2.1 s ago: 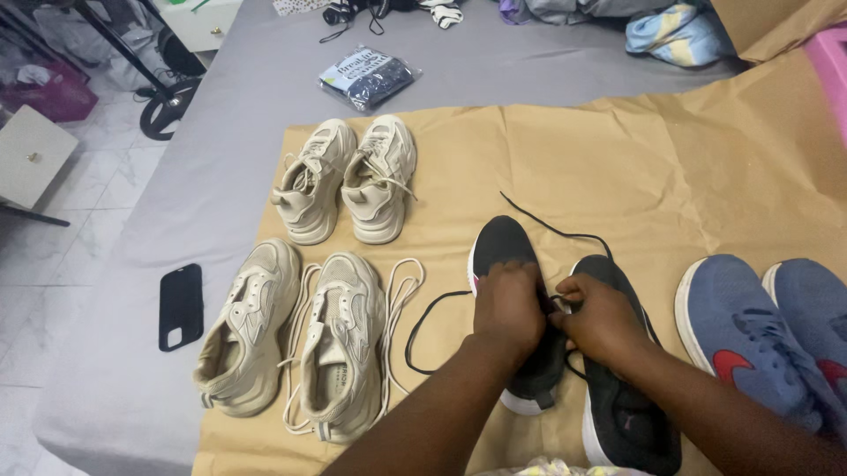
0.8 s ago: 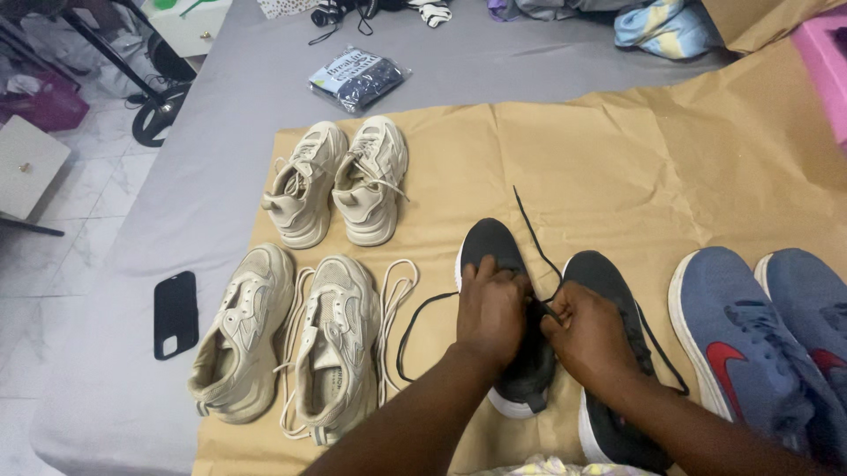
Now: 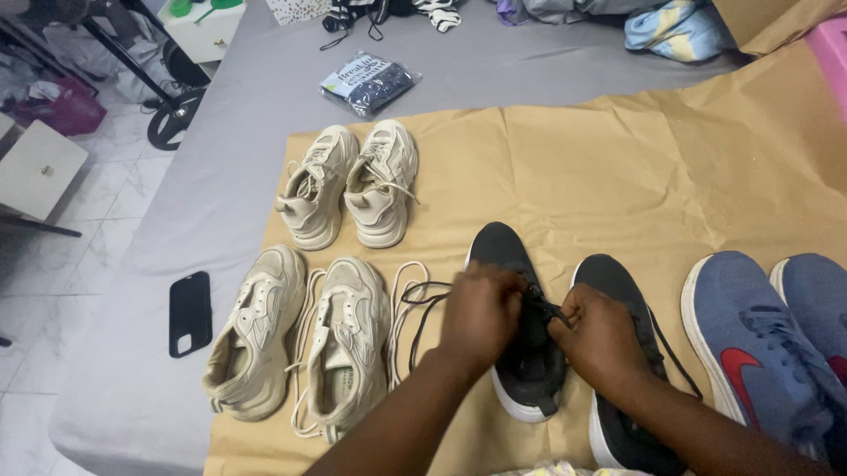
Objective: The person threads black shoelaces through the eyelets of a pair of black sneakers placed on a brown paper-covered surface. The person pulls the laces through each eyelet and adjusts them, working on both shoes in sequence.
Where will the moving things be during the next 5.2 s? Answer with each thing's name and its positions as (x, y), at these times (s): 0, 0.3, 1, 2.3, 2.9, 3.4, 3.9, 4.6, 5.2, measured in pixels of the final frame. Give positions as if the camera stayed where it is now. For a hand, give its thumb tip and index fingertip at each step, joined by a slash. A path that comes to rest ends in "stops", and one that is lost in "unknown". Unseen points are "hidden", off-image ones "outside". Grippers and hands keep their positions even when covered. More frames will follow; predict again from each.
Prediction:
black shoelace: (443, 291) (433, 297) (487, 304) (448, 291) (435, 308) (499, 290) (448, 284) (522, 279) (483, 301)
left hand: (510, 295)/(516, 289) (542, 312)/(541, 305) (485, 285)/(486, 301) (404, 262)/(386, 246) (506, 336)/(483, 319) (503, 326)/(475, 320) (498, 310)/(485, 320) (484, 315)/(475, 325) (494, 318)/(481, 318)
right hand: (555, 325)/(570, 322) (555, 323)/(569, 315) (569, 303)/(571, 299) (550, 311)/(550, 299) (517, 314)/(508, 307) (547, 288)/(538, 276) (503, 303)/(510, 281) (603, 241)/(608, 227) (506, 317)/(503, 305)

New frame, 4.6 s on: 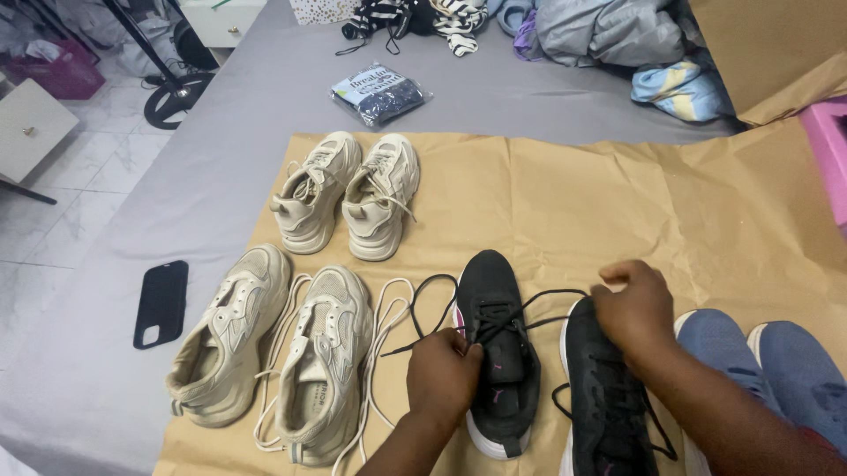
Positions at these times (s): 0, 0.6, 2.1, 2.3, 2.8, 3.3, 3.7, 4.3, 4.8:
black sneaker with white sole: (498, 352) (501, 358) (510, 361) (512, 363) (503, 364) (501, 376) (504, 375) (510, 360) (510, 357)
black shoelace: (516, 315) (477, 334) (526, 342) (535, 344) (521, 340) (490, 333) (523, 349) (497, 321) (480, 310)
left hand: (477, 350)/(467, 359) (487, 354)/(474, 352) (524, 363)/(517, 332) (528, 355)/(519, 330) (508, 333)/(507, 332) (450, 320)/(446, 324) (523, 355)/(516, 348) (477, 322)/(472, 323) (444, 308)/(445, 289)
right hand: (599, 285)/(605, 272) (499, 353)/(497, 340) (527, 363)/(540, 340) (536, 359)/(545, 348) (533, 356)/(541, 345) (541, 364)/(538, 345) (539, 365)/(540, 349) (551, 349)/(551, 336) (549, 351)/(548, 341)

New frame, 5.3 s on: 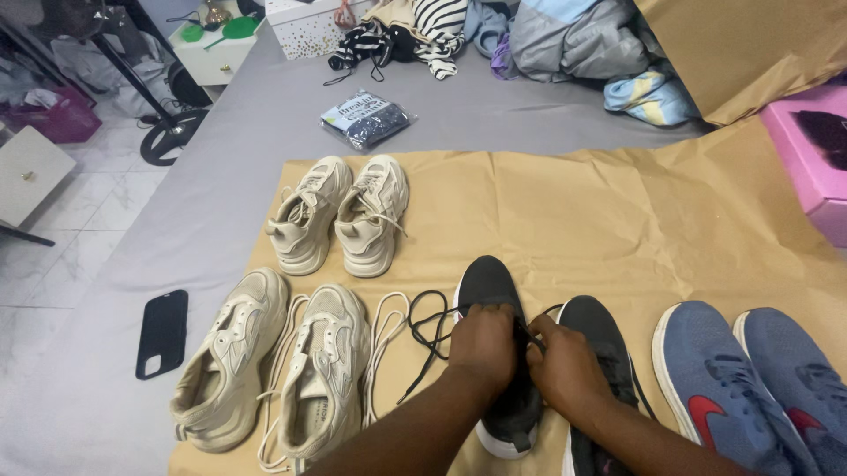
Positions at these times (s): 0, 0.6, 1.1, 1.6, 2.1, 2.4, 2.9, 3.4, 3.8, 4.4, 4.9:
black shoelace: (434, 325) (440, 325) (427, 314) (429, 335) (419, 331) (423, 340) (417, 338) (418, 342) (420, 342) (421, 342) (413, 328)
left hand: (512, 341)/(507, 326) (513, 338)/(511, 328) (491, 350)/(486, 340) (393, 348)/(383, 353) (494, 323)/(497, 309) (515, 333)/(512, 318) (501, 339)/(499, 330) (510, 340)/(503, 337) (511, 338)/(508, 341) (512, 343)/(508, 348) (482, 324)/(476, 329)
right hand: (530, 348)/(532, 332) (526, 344)/(531, 337) (533, 330)/(540, 338) (526, 329)/(535, 334) (525, 339)/(528, 330) (527, 337)/(522, 313) (521, 338)/(522, 326) (517, 332)/(533, 327) (515, 333)/(530, 344) (521, 330)/(527, 333) (532, 327)/(532, 329)

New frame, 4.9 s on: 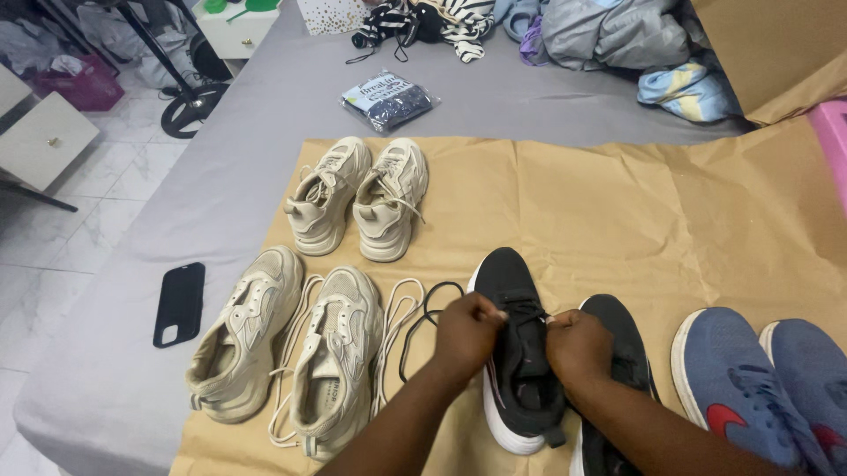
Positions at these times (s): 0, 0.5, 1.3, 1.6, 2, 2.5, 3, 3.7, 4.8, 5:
black sneaker with white sole: (519, 349) (511, 350) (514, 353) (518, 351) (514, 352) (513, 354) (513, 356) (516, 351) (497, 353) (496, 351)
black shoelace: (431, 315) (460, 322) (424, 330) (431, 328) (428, 331) (423, 334) (424, 333) (507, 315) (479, 321) (489, 312)
left hand: (501, 314)/(495, 320) (449, 311)/(433, 296) (494, 341)/(485, 336) (486, 337)/(481, 332) (491, 335)/(488, 336) (490, 333)/(489, 338) (490, 335)/(488, 335) (483, 332)/(477, 323) (465, 335)/(461, 334) (463, 331)/(458, 328)
right hand: (551, 321)/(551, 323) (513, 334)/(496, 312) (515, 325)/(523, 322) (558, 307)/(551, 316) (501, 329)/(483, 309) (505, 336)/(506, 315) (499, 333)/(502, 329) (608, 272)/(602, 270) (509, 319)/(505, 324) (575, 292)/(563, 296)

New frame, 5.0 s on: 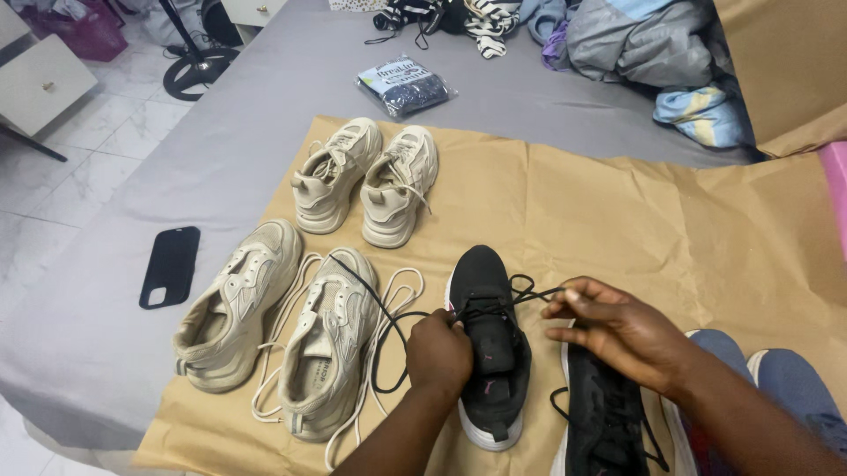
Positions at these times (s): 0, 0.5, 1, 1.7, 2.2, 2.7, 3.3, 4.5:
black shoelace: (487, 305) (492, 309) (464, 316) (478, 308) (468, 313) (471, 306) (531, 289) (505, 302)
left hand: (459, 322)/(453, 318) (467, 327)/(460, 329) (468, 322)/(465, 330) (472, 322)/(457, 326) (473, 324)/(461, 313) (460, 322)/(462, 317) (478, 321)/(482, 292) (492, 308)/(482, 317)
right hand: (575, 293)/(563, 297) (609, 297)/(622, 277) (471, 331)/(477, 337) (497, 318)/(494, 335) (485, 321)/(480, 319) (484, 332)/(486, 340) (718, 221)/(704, 227) (516, 310)/(520, 308)

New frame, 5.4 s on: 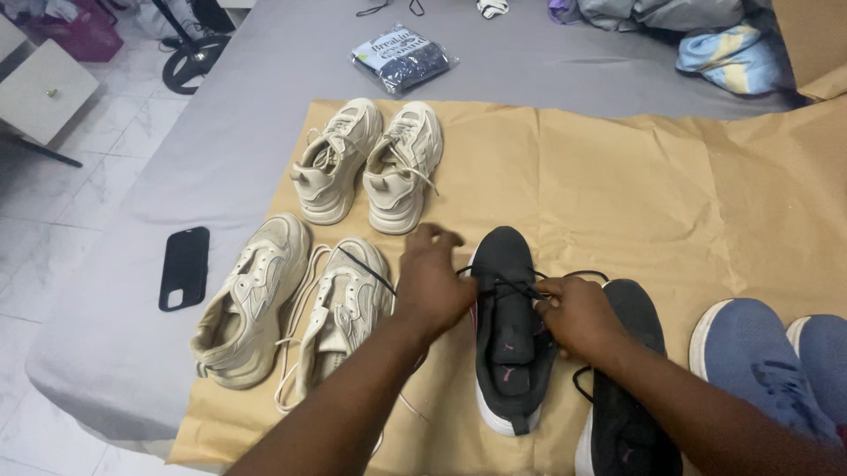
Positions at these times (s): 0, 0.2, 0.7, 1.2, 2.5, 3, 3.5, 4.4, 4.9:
black sneaker with white sole: (511, 329) (510, 327) (543, 305) (519, 328) (515, 344) (520, 352) (515, 350) (507, 346) (527, 359)
black shoelace: (487, 279) (435, 295) (479, 277) (415, 317) (390, 319) (393, 328) (419, 297) (427, 296) (438, 294)
left hand: (465, 275)/(458, 243) (535, 296)/(536, 284) (452, 265)/(444, 270) (502, 292)/(508, 283) (490, 325)/(466, 326) (494, 319)/(482, 329) (512, 334)/(504, 311) (473, 315)/(474, 309) (503, 323)/(501, 318)
right hand: (538, 307)/(534, 288) (553, 306)/(537, 289) (576, 282)/(573, 273) (545, 296)/(540, 279) (542, 323)/(548, 311) (518, 333)/(519, 314) (518, 319)/(521, 314) (509, 340)/(507, 341) (529, 343)/(537, 342)

